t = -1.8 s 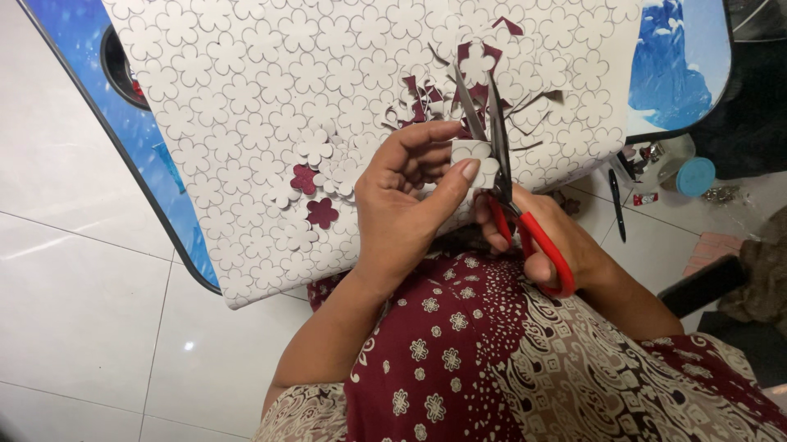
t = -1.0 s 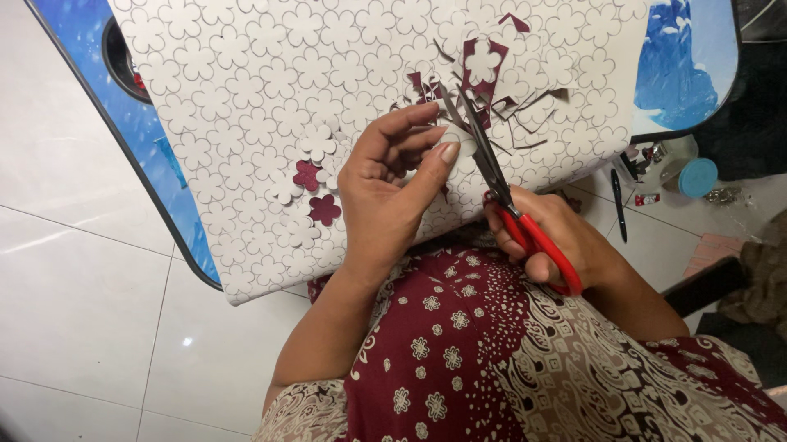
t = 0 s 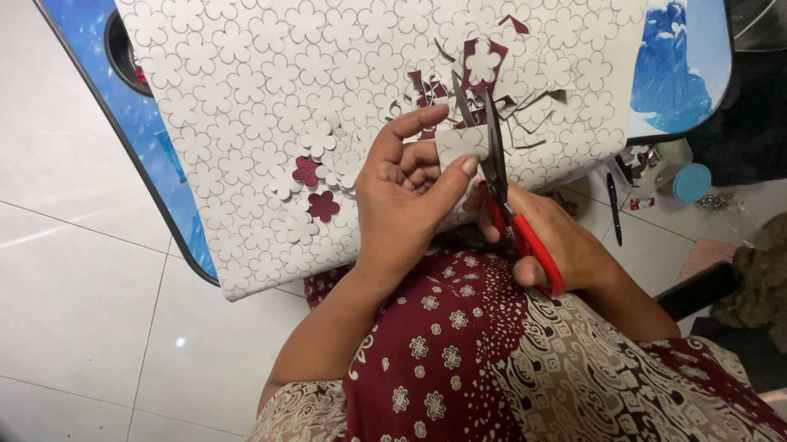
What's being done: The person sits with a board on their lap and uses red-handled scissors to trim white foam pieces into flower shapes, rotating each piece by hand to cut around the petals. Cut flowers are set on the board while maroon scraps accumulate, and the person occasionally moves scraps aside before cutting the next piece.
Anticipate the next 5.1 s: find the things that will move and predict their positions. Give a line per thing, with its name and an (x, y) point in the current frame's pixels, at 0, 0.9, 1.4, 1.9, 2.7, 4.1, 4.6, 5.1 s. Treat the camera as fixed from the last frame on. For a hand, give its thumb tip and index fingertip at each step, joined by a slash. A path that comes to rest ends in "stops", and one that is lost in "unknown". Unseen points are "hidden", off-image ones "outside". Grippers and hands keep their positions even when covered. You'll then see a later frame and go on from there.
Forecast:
red-handled scissors: (499, 192) (500, 194) (496, 192) (497, 194) (489, 203) (489, 196) stops
white foam flower piece: (462, 150) (460, 154) (459, 153) (454, 151) (436, 152) (470, 159) (470, 159) (466, 165)
left hand: (466, 165)/(440, 109) (465, 170)/(442, 112) (465, 166)/(443, 113) (458, 164)/(435, 109) (428, 153)/(400, 102) (464, 169)/(449, 154) (468, 169)/(455, 161) (460, 166)/(457, 138)
right hand: (533, 273)/(477, 200) (533, 278)/(489, 213) (532, 279)/(484, 215) (529, 277)/(492, 222) (525, 284)/(510, 237) (525, 273)/(462, 201) (509, 267)/(469, 204) (516, 272)/(465, 199)

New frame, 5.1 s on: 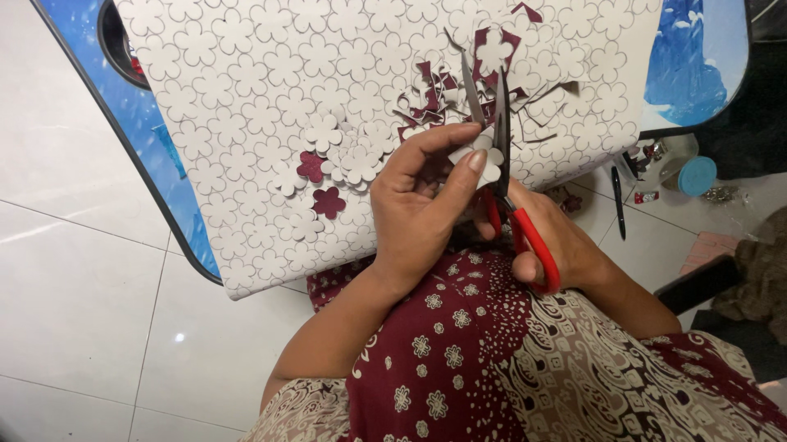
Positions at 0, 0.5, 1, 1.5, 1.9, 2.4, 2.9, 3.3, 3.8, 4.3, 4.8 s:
red-handled scissors: (500, 190) (502, 192) (503, 192) (499, 195) (493, 196) (513, 177) (489, 194) (489, 194) (492, 193) stops
white foam flower piece: (478, 160) (475, 163) (463, 158) (445, 152) (431, 141) (421, 127) (443, 144) (450, 144) (447, 144) (442, 140) (436, 141)
left hand: (473, 160)/(470, 131) (470, 164)/(468, 135) (453, 159)/(442, 121) (430, 149)/(417, 114) (421, 138)/(408, 108) (423, 136)/(405, 93) (444, 154)/(421, 105) (448, 154)/(431, 113) (448, 154)/(430, 114) (443, 150)/(423, 107) (435, 148)/(414, 109)
right hand: (533, 271)/(475, 194) (540, 270)/(474, 200) (544, 269)/(494, 224) (543, 273)/(511, 236) (528, 272)/(510, 238) (550, 249)/(486, 207) (518, 279)/(468, 206) (516, 282)/(466, 190) (515, 278)/(481, 213) (524, 280)/(497, 225) (529, 280)/(512, 230)

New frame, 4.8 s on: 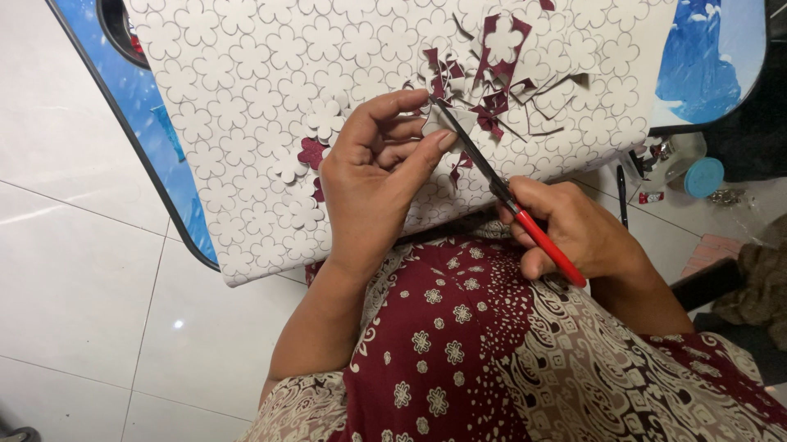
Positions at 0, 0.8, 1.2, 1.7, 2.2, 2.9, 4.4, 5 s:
white foam flower piece: (443, 130) (460, 141) (474, 145) (466, 143) (454, 140) (471, 149) (457, 141) (475, 152)
left hand: (441, 137)/(421, 96) (461, 151)/(450, 125) (476, 154)/(468, 153) (469, 152)/(462, 146) (458, 147)/(455, 129) (474, 161)/(472, 138) (462, 150)/(456, 125) (479, 163)/(463, 113)
right hand: (533, 276)/(516, 225) (536, 264)/(485, 209) (528, 262)/(477, 204) (516, 266)/(488, 214) (518, 257)/(496, 215) (535, 275)/(480, 184) (525, 274)/(502, 221) (544, 276)/(477, 172)

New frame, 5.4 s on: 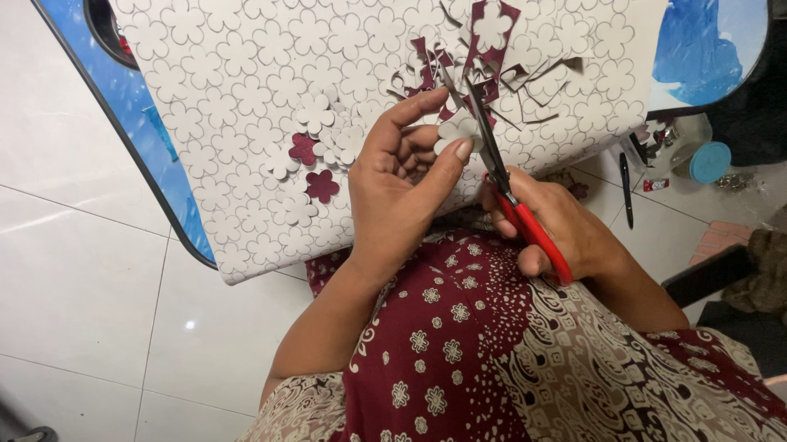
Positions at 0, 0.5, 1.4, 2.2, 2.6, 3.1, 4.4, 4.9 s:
white foam flower piece: (459, 135) (448, 129) (461, 131) (450, 131) (465, 137) (470, 137) (478, 151) (461, 148)
left hand: (464, 147)/(441, 91) (441, 134)/(416, 85) (461, 148)/(440, 99) (442, 139)/(410, 76) (461, 150)/(452, 127) (469, 149)/(456, 153) (472, 156)/(459, 117) (452, 152)/(435, 103)
right hand: (532, 265)/(492, 207) (527, 270)/(497, 217) (532, 266)/(491, 204) (521, 269)/(493, 210) (536, 253)/(466, 196) (527, 255)/(462, 176) (537, 262)/(472, 170) (537, 263)/(487, 210)

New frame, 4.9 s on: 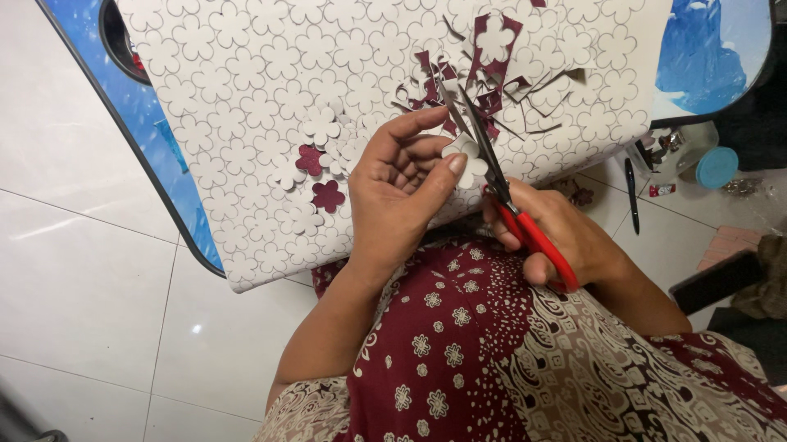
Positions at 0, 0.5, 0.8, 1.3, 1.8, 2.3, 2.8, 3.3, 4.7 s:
white foam flower piece: (465, 160) (448, 154) (440, 146) (461, 147) (458, 148) (444, 143) (437, 143) (465, 148) (471, 163)
left hand: (456, 163)/(439, 115) (437, 150)/(414, 103) (430, 142)/(403, 97) (465, 155)/(444, 108) (464, 160)/(439, 108) (445, 148)/(417, 98) (432, 143)/(399, 93) (464, 156)/(447, 119) (470, 168)/(463, 140)
right hand: (541, 274)/(492, 219) (545, 279)/(508, 234) (537, 274)/(512, 236) (526, 263)/(483, 201) (536, 269)/(490, 213) (530, 275)/(504, 225) (528, 278)/(508, 231) (535, 260)/(483, 211) (537, 265)/(480, 205)

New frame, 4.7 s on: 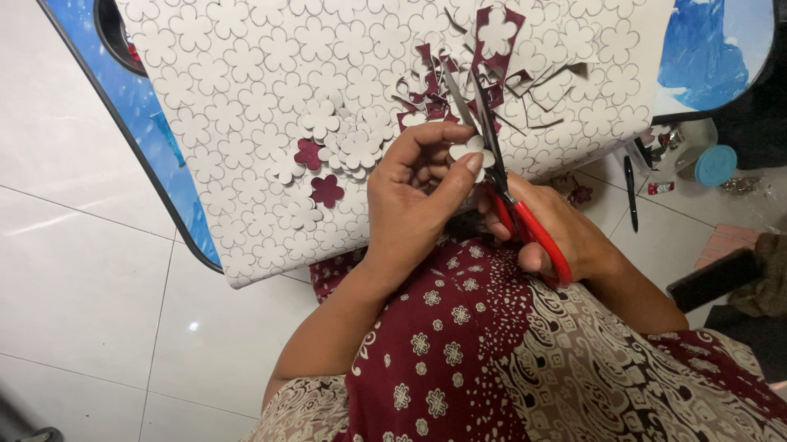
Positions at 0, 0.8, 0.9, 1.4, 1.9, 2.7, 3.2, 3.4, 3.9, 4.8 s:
red-handled scissors: (499, 179) (491, 188) (491, 188) (507, 174) (489, 187) (490, 189) (488, 186) (506, 165) (510, 145) (607, 111)
white foam flower piece: (472, 157) (439, 155) (436, 152) (426, 138) (440, 152) (440, 153) (435, 152) (411, 125) (387, 102) hidden
maroon foam piece with white flower shape: (497, 34) (497, 34) (497, 34) (497, 34) (497, 34) (497, 34) (497, 34) (497, 34) (497, 34) (464, 65)
left hand: (471, 162)/(464, 134) (440, 152)/(426, 118) (439, 150)/(423, 115) (421, 140)/(408, 113) (439, 154)/(425, 121) (438, 154)/(427, 121) (435, 152)/(422, 120) (403, 127)/(389, 93) (333, 116)/(347, 66) (533, 72)/(557, 5)
right hand: (539, 259)/(481, 200) (529, 264)/(505, 226) (531, 264)/(507, 227) (546, 249)/(494, 209) (521, 270)/(485, 216) (520, 269)/(499, 221) (517, 263)/(503, 220) (534, 239)/(503, 208) (529, 210)/(502, 189) (609, 186)/(573, 151)

